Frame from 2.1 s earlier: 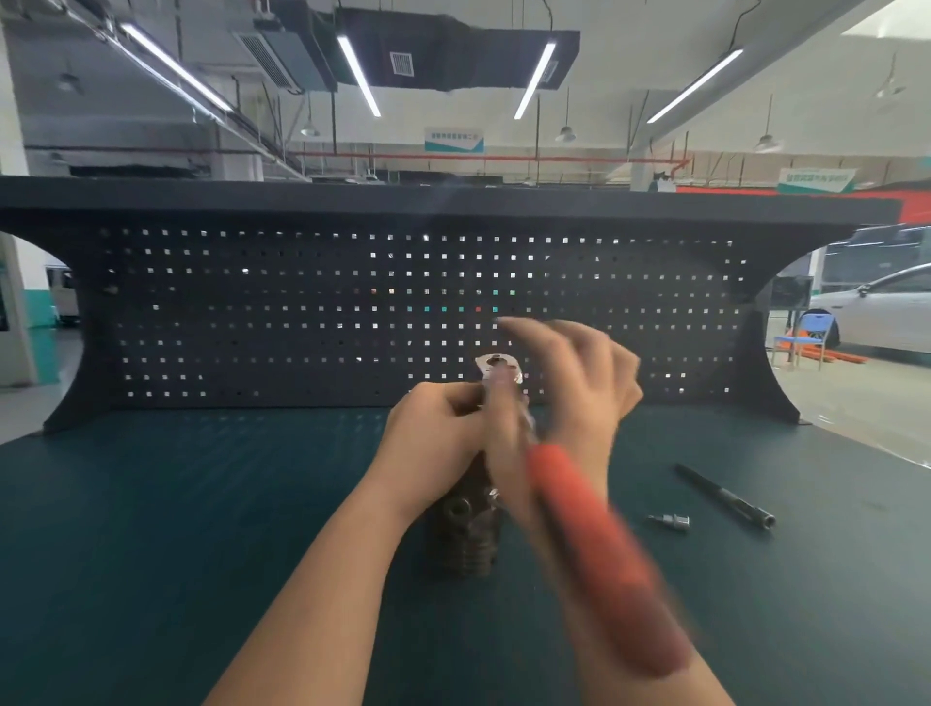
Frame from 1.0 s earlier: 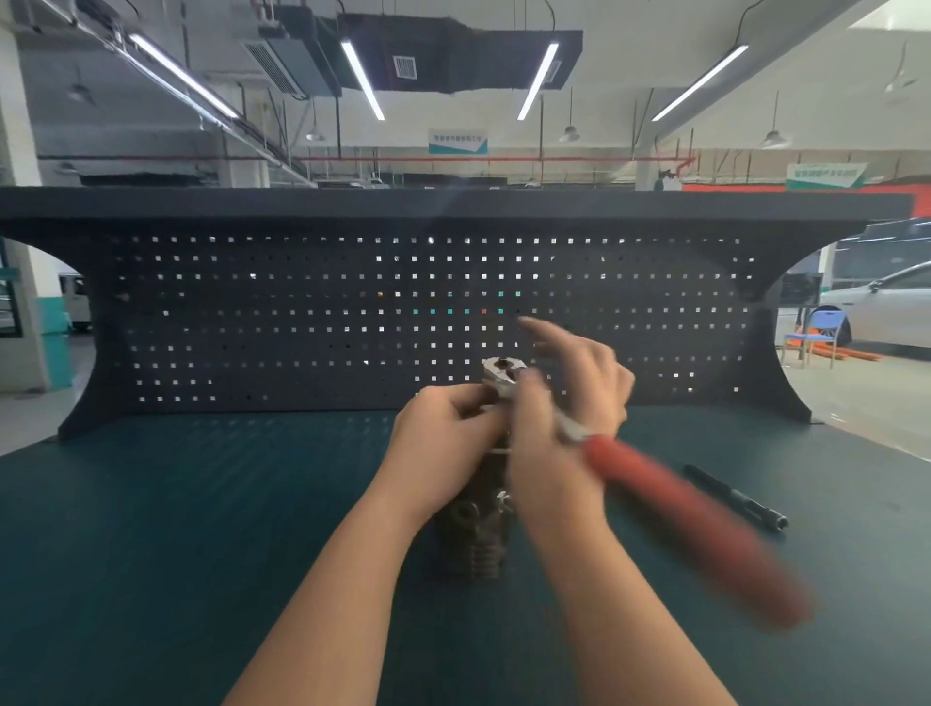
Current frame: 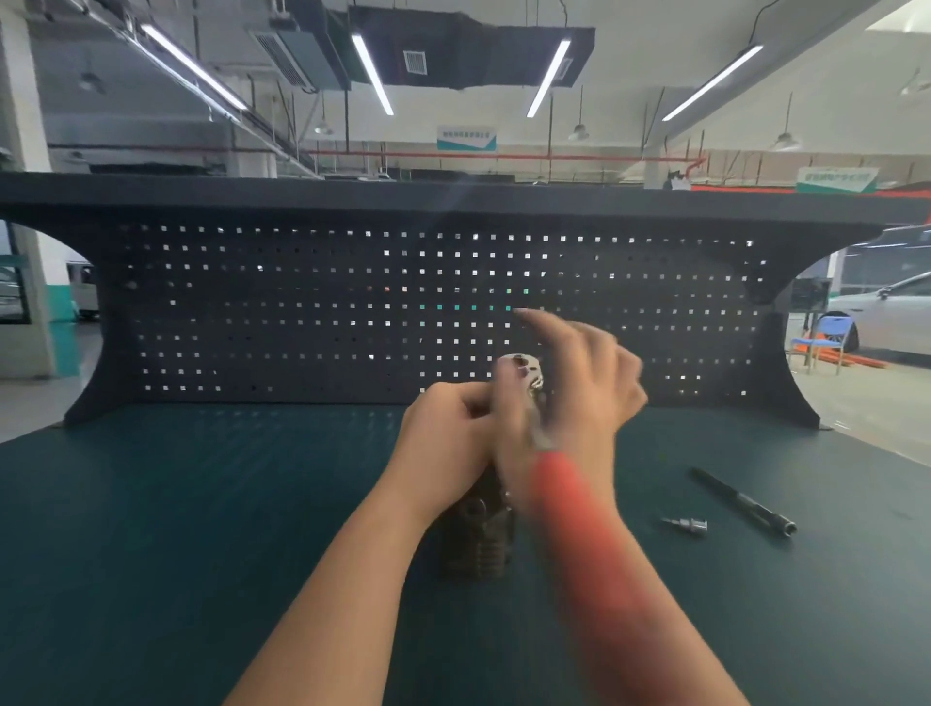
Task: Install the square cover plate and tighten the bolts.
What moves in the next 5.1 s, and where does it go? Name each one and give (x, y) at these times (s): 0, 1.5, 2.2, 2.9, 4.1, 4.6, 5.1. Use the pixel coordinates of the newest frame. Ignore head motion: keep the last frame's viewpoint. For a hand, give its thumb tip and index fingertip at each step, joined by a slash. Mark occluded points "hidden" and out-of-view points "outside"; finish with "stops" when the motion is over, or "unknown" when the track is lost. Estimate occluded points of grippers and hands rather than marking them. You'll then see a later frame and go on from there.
red-handled ratchet wrench: (556, 473) (768, 455) (675, 447) (707, 429) hidden (691, 384) (626, 415)
metal compressor with square cover plate: (479, 517) (505, 496) (414, 512) (423, 508) (424, 534) stops
left hand: (531, 388)/(535, 414) (482, 412)/(514, 426) (469, 377)/(459, 422) (513, 342)/(533, 403) unknown
right hand: (503, 359)/(509, 311) (663, 385)/(654, 360) (587, 372)/(579, 363) (608, 364)/(604, 350) unknown

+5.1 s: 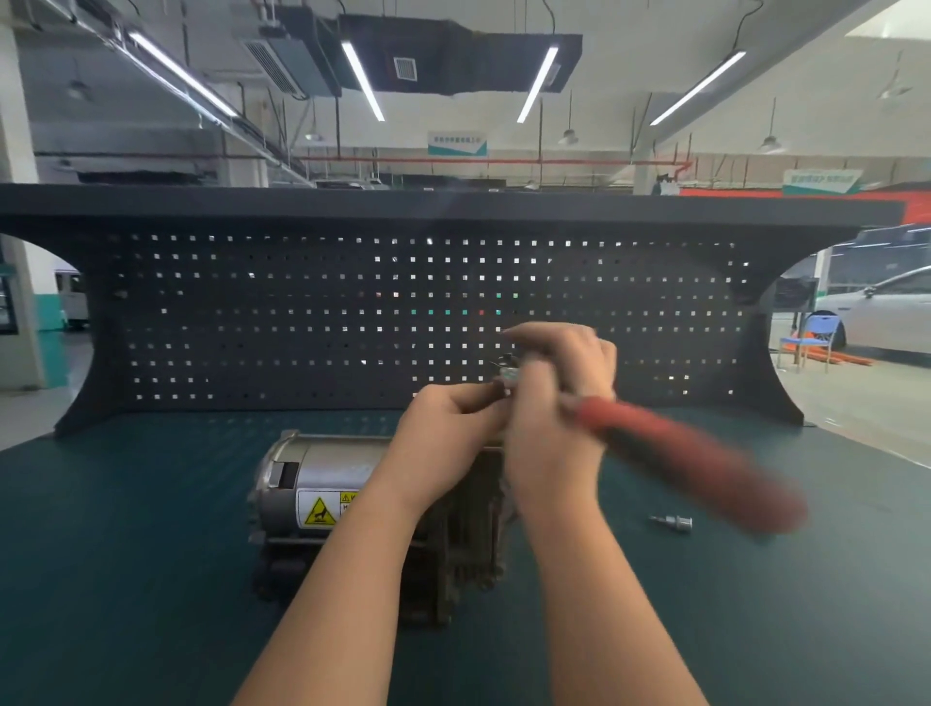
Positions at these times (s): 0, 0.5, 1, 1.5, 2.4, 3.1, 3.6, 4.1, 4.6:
red-handled ratchet wrench: (604, 415) (587, 406) (476, 420) (448, 402) (456, 445) (429, 437) (393, 443) (575, 416) (670, 385)
left hand: (545, 430)/(549, 420) (521, 400)/(530, 420) (451, 434)/(457, 376) (485, 400)/(503, 396) (447, 467)/(457, 406) (493, 413)/(501, 342) (427, 405)/(426, 339) (525, 404)/(532, 392) (538, 429)/(533, 430)
right hand: (533, 356)/(500, 338) (536, 348)/(517, 294) (477, 357)/(453, 317) (468, 359)/(443, 332) (482, 359)/(449, 331) (460, 377)/(449, 317) (444, 391)/(413, 328) (524, 355)/(531, 279) (578, 356)/(594, 295)

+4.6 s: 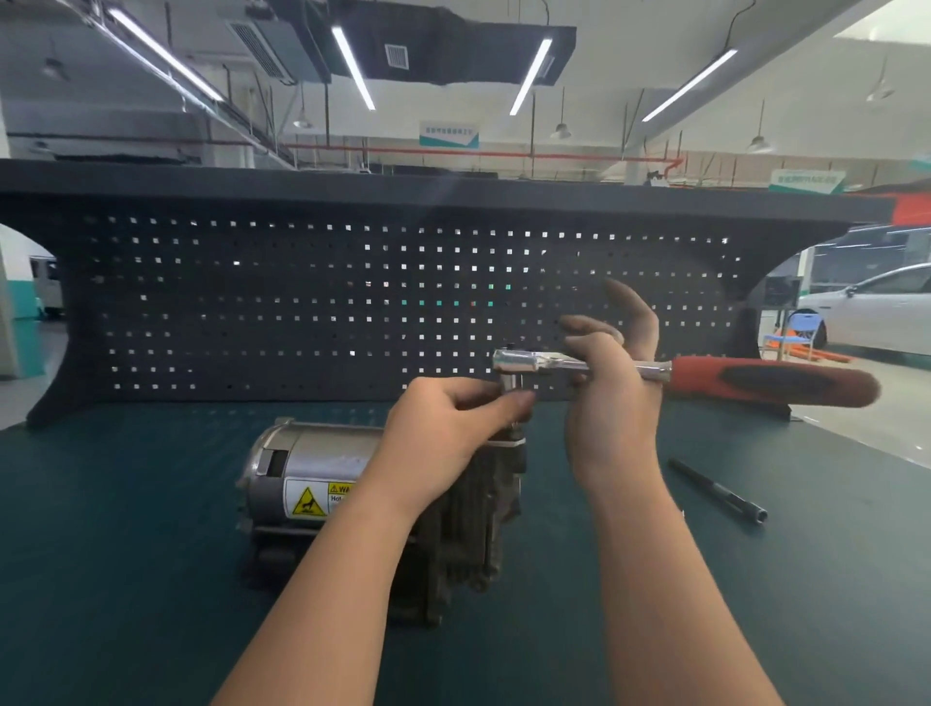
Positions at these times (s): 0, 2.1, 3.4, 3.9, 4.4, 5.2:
red-handled ratchet wrench: (673, 374) (624, 400) (621, 397) (632, 403) (591, 378) (374, 446)
metal compressor with square cover plate: (410, 521) (414, 507) (378, 532) (386, 524) (382, 523) (376, 536)
left hand: (535, 419)/(530, 421) (522, 435)/(526, 374) (523, 446)/(511, 432) (451, 395)/(493, 397) (461, 375)/(492, 382) (452, 365)/(469, 407)
right hand: (579, 344)/(596, 281) (567, 329)/(562, 321) (522, 357)/(514, 340) (534, 352)/(532, 337) (507, 325)/(510, 275) (397, 352)/(374, 303)

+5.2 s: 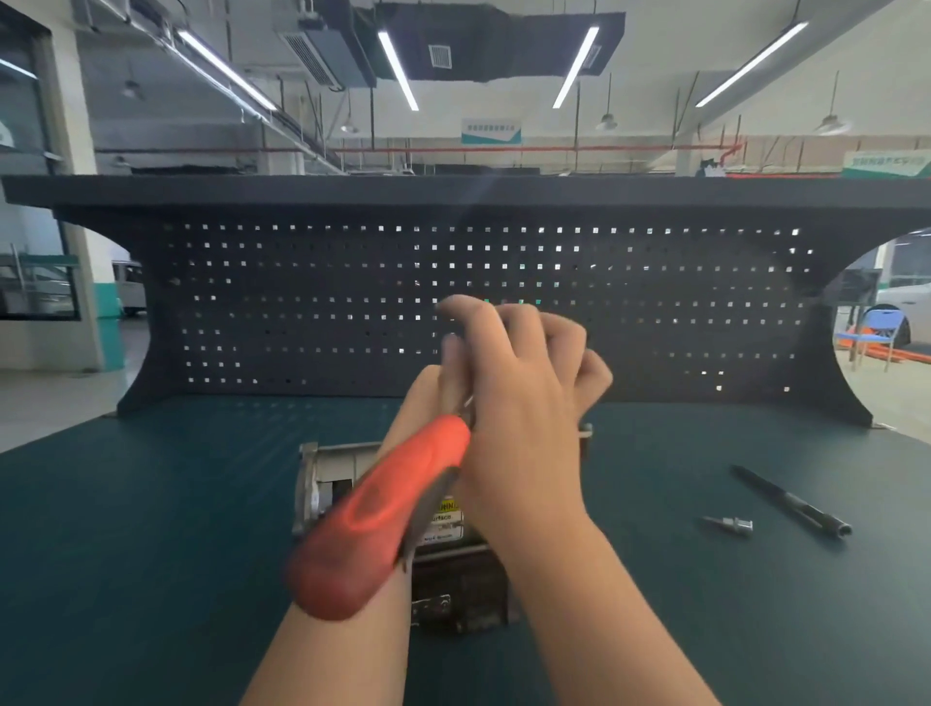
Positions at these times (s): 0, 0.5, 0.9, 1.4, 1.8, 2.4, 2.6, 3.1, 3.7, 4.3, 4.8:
red-handled ratchet wrench: (444, 444) (469, 441) (609, 431) (632, 422) (691, 389) (583, 427) (595, 453) (638, 428) (686, 383) (692, 412) (687, 408)
left hand: (513, 365)/(530, 407) (410, 401)/(431, 395) (528, 381)/(544, 401) (539, 387)/(549, 400) (550, 392)/(553, 386) (529, 384)/(541, 404) (524, 386)/(539, 406) (533, 388)/(548, 418) (550, 392)/(555, 406) stops
right hand: (467, 352)/(443, 304) (468, 338)/(466, 271) (548, 339)/(564, 261) (557, 340)/(577, 242) (599, 332)/(644, 277) (520, 336)/(529, 276) (521, 342)/(535, 292) (553, 340)/(577, 285) (624, 340)/(677, 301) (621, 346)/(671, 309) (602, 340)/(659, 288)

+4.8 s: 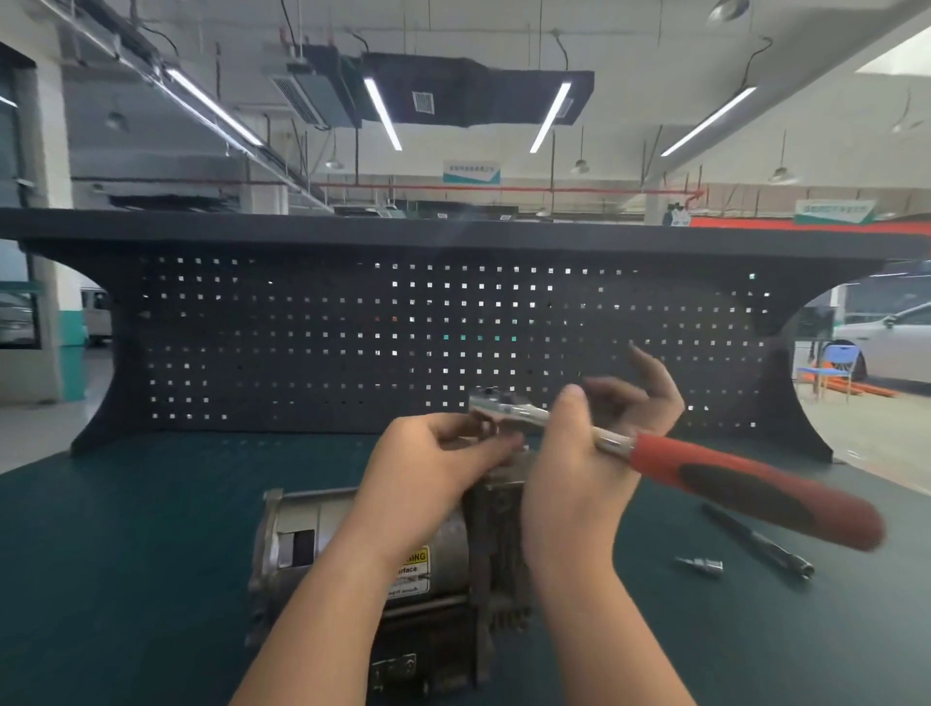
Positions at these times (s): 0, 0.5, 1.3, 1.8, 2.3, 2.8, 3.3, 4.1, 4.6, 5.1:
red-handled ratchet wrench: (647, 454) (628, 460) (626, 464) (652, 456) (654, 454) (665, 446) (580, 459) (483, 497) (658, 433) (655, 419)
left hand: (519, 440)/(521, 444) (509, 424)/(519, 442) (514, 438)/(518, 453) (514, 440)/(528, 459) (515, 439)/(522, 452) (516, 435)/(525, 443) (506, 454)/(510, 479) (500, 478)/(499, 457) (515, 443)/(519, 451) (511, 439)/(521, 452)
right hand: (567, 386)/(618, 339) (567, 381)/(568, 336) (562, 378)/(575, 339) (573, 383)/(580, 356) (577, 384)/(579, 356) (617, 386)/(619, 370) (505, 371)/(456, 340) (452, 412)/(420, 385) (580, 382)/(581, 353) (583, 374)/(591, 355)

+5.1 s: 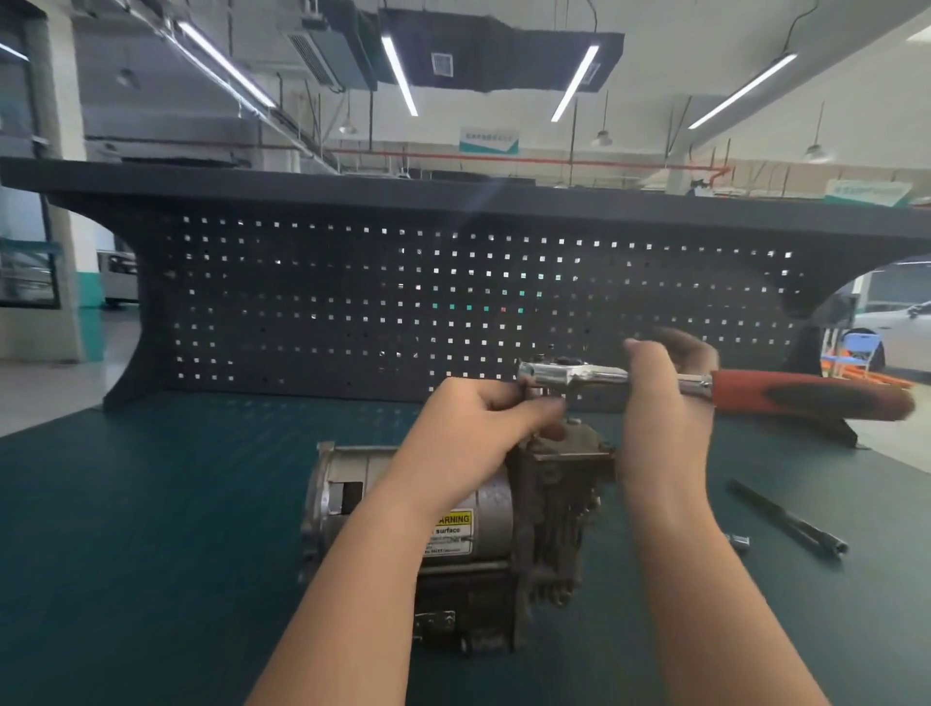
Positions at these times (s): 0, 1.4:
red-handled ratchet wrench: (713, 387) (591, 470)
left hand: (561, 403)/(570, 416) (543, 401)/(540, 448)
right hand: (639, 340)/(647, 321) (559, 362)/(561, 328)

